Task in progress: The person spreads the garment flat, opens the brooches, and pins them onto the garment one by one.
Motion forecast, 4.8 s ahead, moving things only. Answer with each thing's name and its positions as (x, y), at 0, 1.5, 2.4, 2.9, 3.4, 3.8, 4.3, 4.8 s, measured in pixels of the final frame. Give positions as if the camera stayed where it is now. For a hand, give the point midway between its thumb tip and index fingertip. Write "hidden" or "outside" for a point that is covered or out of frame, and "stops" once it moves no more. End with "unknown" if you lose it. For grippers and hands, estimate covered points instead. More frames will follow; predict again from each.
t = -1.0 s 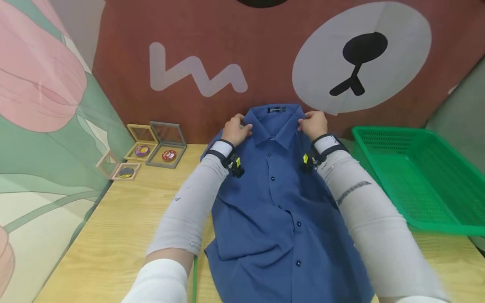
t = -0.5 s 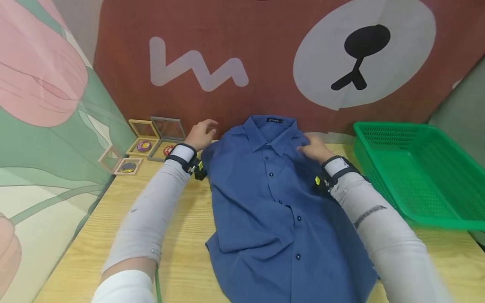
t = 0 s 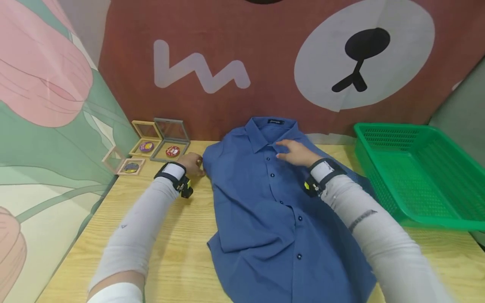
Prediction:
right hand: (280, 149) (267, 161) (269, 162) (268, 163) (268, 163) (268, 162) (271, 162) (309, 182)

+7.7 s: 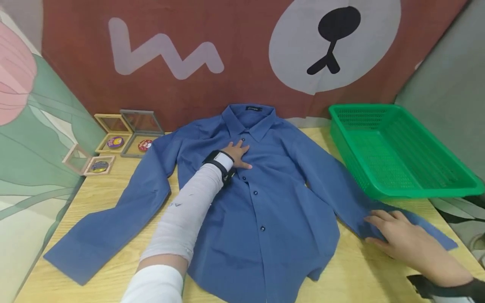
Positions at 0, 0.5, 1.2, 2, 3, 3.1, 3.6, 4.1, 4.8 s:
blue button-up shirt: hidden (254, 200) (256, 201) (262, 197) (264, 198) (263, 198) (265, 197) (271, 199) (261, 199)

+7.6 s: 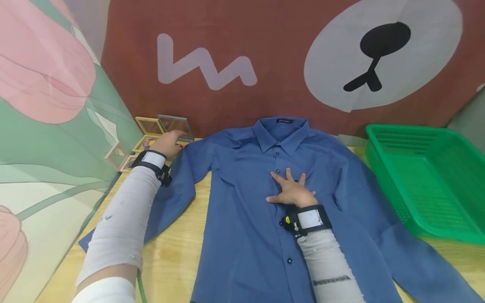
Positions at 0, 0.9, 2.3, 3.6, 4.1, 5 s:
round red brooch: (177, 149) (179, 149) (174, 147) (211, 152) (230, 158) (258, 165)
left hand: (185, 140) (184, 140) (178, 145) (217, 149) (235, 156) (264, 164)

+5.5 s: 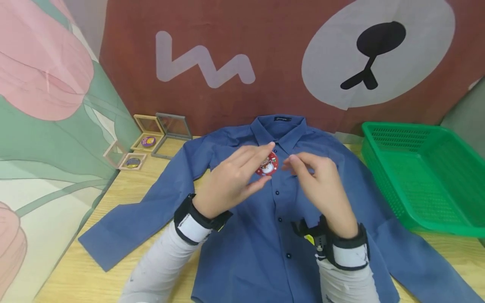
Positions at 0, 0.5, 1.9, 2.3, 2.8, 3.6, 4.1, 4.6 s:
round red brooch: (268, 164) (281, 180) (295, 171) (280, 169) (274, 170) (268, 169) (270, 170) (278, 178)
left hand: (275, 163) (288, 180) (283, 187) (278, 182) (271, 179) (265, 176) (264, 176) (266, 180)
right hand: (288, 160) (294, 176) (304, 170) (288, 175) (275, 182) (276, 181) (285, 173) (284, 172)

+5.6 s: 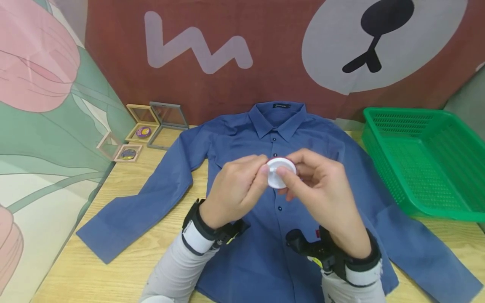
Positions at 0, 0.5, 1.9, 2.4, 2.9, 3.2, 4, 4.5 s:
round red brooch: (280, 173) (282, 173) (278, 157) (272, 159) (270, 159) (264, 155) (258, 139) (257, 139)
left hand: (267, 176) (269, 175) (278, 163) (273, 159) (274, 162) (267, 157) (262, 140) (260, 140)
right hand: (279, 172) (280, 171) (280, 155) (274, 156) (271, 154) (274, 137) (280, 135) (280, 130)

